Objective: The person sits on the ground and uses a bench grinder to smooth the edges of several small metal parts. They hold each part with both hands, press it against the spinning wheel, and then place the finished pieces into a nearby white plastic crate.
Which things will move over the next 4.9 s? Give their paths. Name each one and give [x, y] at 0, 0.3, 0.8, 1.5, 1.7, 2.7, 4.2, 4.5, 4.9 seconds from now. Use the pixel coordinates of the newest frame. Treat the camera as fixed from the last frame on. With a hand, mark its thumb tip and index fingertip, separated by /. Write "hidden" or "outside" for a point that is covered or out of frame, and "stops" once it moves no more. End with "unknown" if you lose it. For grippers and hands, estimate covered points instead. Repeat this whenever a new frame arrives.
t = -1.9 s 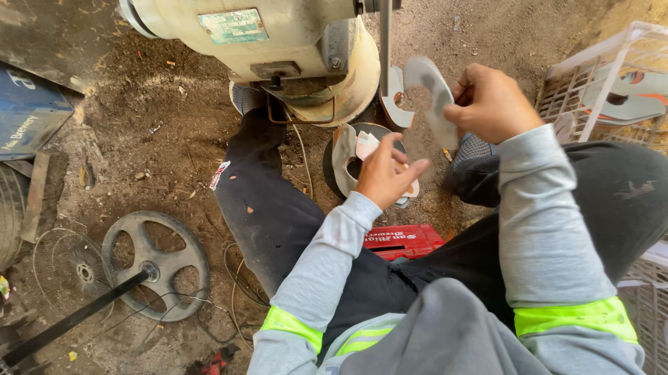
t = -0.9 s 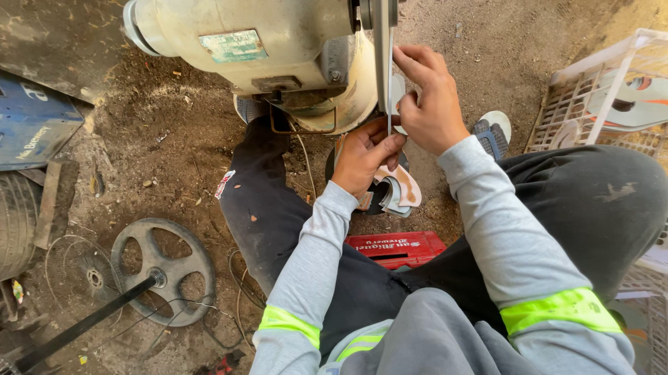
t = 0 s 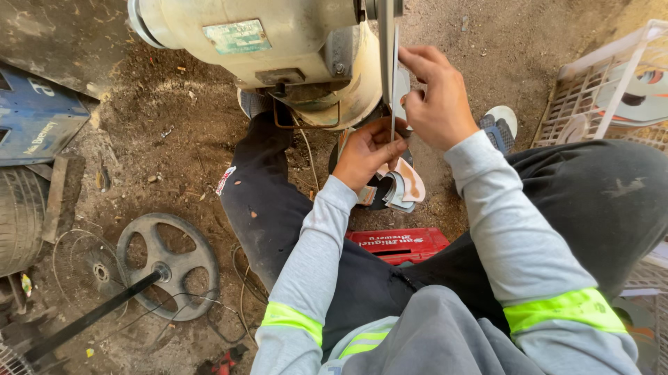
curved light-grey metal plate: [395, 85] [421, 115] [400, 66] [423, 120] [417, 98] [423, 148] [416, 165] [401, 172] [386, 174]
curved grey metal plate with dark smudges: [343, 144] [343, 144] [343, 144] [343, 144] [343, 144] [343, 144] [343, 144] [347, 161] [345, 154]
left hand: [403, 148]/[404, 131] [405, 167]/[394, 143] [402, 124]/[405, 124] [405, 166]/[393, 148] [411, 151]/[412, 141] [390, 179]/[383, 156] [392, 190]/[389, 171] [353, 153]/[344, 144] [347, 156]/[330, 142]
right hand: [420, 90]/[397, 48] [445, 101]/[421, 81] [412, 85]/[399, 42] [441, 122]/[421, 114] [429, 98]/[412, 64] [461, 119]/[453, 88] [430, 154]/[420, 131] [412, 166]/[407, 152] [396, 174]/[408, 147]

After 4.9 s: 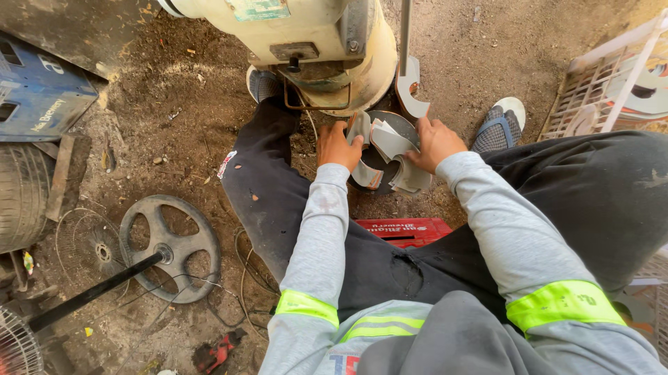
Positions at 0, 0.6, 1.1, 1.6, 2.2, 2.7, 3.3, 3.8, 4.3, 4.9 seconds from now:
curved light-grey metal plate: [401, 148] [394, 137] [393, 134] [402, 140] [440, 118] stops
curved grey metal plate with dark smudges: [358, 133] [358, 133] [356, 132] [358, 137] [437, 97] [414, 44] [415, 97] [413, 46] [410, 103] [410, 51]
stack of white and orange curved plates: [405, 162] [397, 141] [395, 137] [404, 148] [447, 116] stops
left hand: [359, 138]/[342, 123] [363, 149]/[338, 129] [358, 150]/[344, 139] [361, 151]/[349, 133] [427, 161]/[439, 139] [419, 100]/[420, 93] [414, 148]/[400, 125] [416, 100]/[418, 98] [414, 151]/[402, 128] [411, 105]/[415, 101]
right hand: [407, 157]/[421, 130] [397, 159]/[420, 134] [395, 157]/[417, 133] [398, 142]/[418, 126] [454, 70]/[446, 66] [430, 61]/[420, 17] [436, 101]/[415, 93] [428, 63]/[416, 23] [433, 107]/[412, 97] [426, 70]/[414, 28]

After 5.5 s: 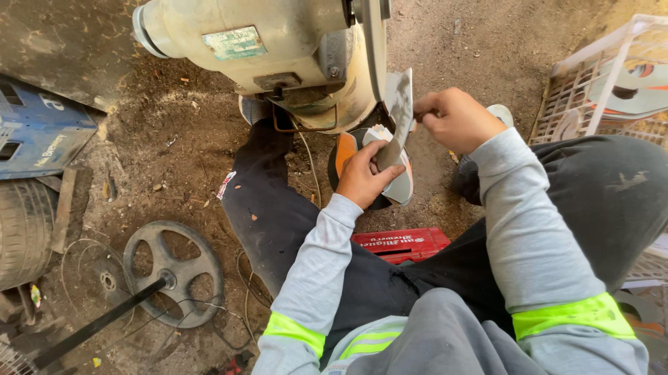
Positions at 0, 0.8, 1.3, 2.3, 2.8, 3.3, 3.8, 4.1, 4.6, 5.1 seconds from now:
curved grey metal plate with dark smudges: [402, 121] [387, 122] [387, 101] [408, 130] [386, 85] [390, 119] [387, 102] [389, 120] [387, 99] [394, 118]
left hand: [400, 170]/[386, 147] [405, 175]/[399, 153] [401, 161]/[398, 138] [412, 171]/[399, 145] [394, 127]/[402, 120] [403, 160]/[385, 140] [396, 140]/[404, 136] [402, 161]/[391, 145] [393, 143]/[402, 139] [406, 160]/[398, 145]
right hand: [424, 117]/[409, 110] [409, 129]/[390, 103] [404, 109]/[387, 78] [435, 79]/[419, 85] [412, 92]/[388, 62] [432, 107]/[403, 99] [410, 102]/[387, 71] [429, 117]/[401, 108] [409, 100]/[388, 74] [426, 108]/[405, 100]

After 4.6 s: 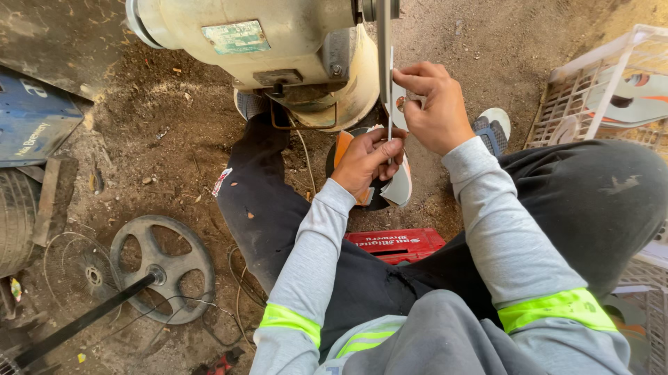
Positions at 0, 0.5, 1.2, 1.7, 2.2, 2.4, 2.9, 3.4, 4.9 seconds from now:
curved grey metal plate with dark smudges: [391, 98] [397, 120] [384, 135] [381, 106] [396, 139] [410, 115] [394, 76] [387, 81] [394, 152]
left hand: [396, 142]/[404, 139] [408, 160]/[400, 144] [397, 171]/[380, 150] [396, 146]/[404, 138] [388, 161]/[370, 125] [420, 165]/[389, 134] [404, 137]/[406, 121] [392, 143]/[397, 132] [377, 177]/[366, 160]
right hand: [414, 99]/[394, 73] [430, 108]/[409, 99] [426, 125]/[404, 115] [409, 99]/[396, 81] [422, 134]/[420, 124] [424, 117]/[435, 109] [410, 87]/[400, 60] [409, 110]/[394, 67] [407, 146]/[406, 132]

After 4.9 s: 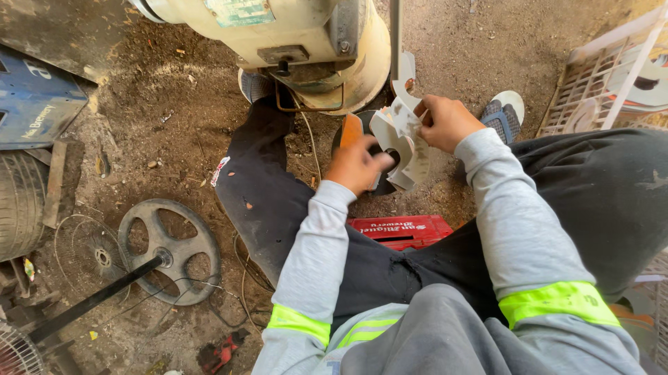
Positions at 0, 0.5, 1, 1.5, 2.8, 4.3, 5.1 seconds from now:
curved grey metal plate with dark smudges: [410, 131] [398, 153] [423, 142] stops
curved orange metal plate: [351, 133] [352, 137] [373, 157] [417, 65] [412, 33] [431, 81] [432, 92]
left hand: [387, 162]/[375, 144] [366, 142]/[342, 117] [358, 131]/[338, 117] [411, 137]/[412, 123] [409, 109]/[415, 106] [411, 144]/[401, 127] [423, 155]/[416, 150]
right hand: [419, 130]/[418, 115] [413, 134]/[417, 129] [397, 155]/[400, 153] [422, 61]/[412, 49] [426, 53]/[410, 16] [444, 86]/[421, 77] [435, 122]/[408, 100]

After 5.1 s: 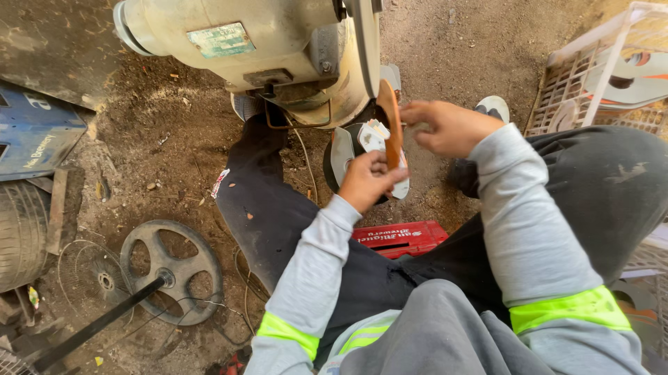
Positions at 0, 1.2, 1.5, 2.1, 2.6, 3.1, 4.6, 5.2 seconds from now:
curved orange metal plate: [392, 125] [383, 75] [382, 95] [381, 81] [391, 115] [382, 84] [391, 118] [401, 102]
left hand: [406, 170]/[400, 165] [407, 129]/[402, 101] [402, 153]/[396, 122] [403, 141]/[395, 113] [403, 163]/[377, 123] [405, 145]/[397, 113] [401, 169]/[373, 130] [410, 157]/[398, 129]
right hand: [416, 138]/[388, 118] [405, 75]/[382, 46] [404, 94]/[384, 70] [397, 74]/[382, 61] [416, 105]/[400, 104] [402, 84]/[383, 70] [412, 125]/[408, 115] [411, 79]/[403, 74]

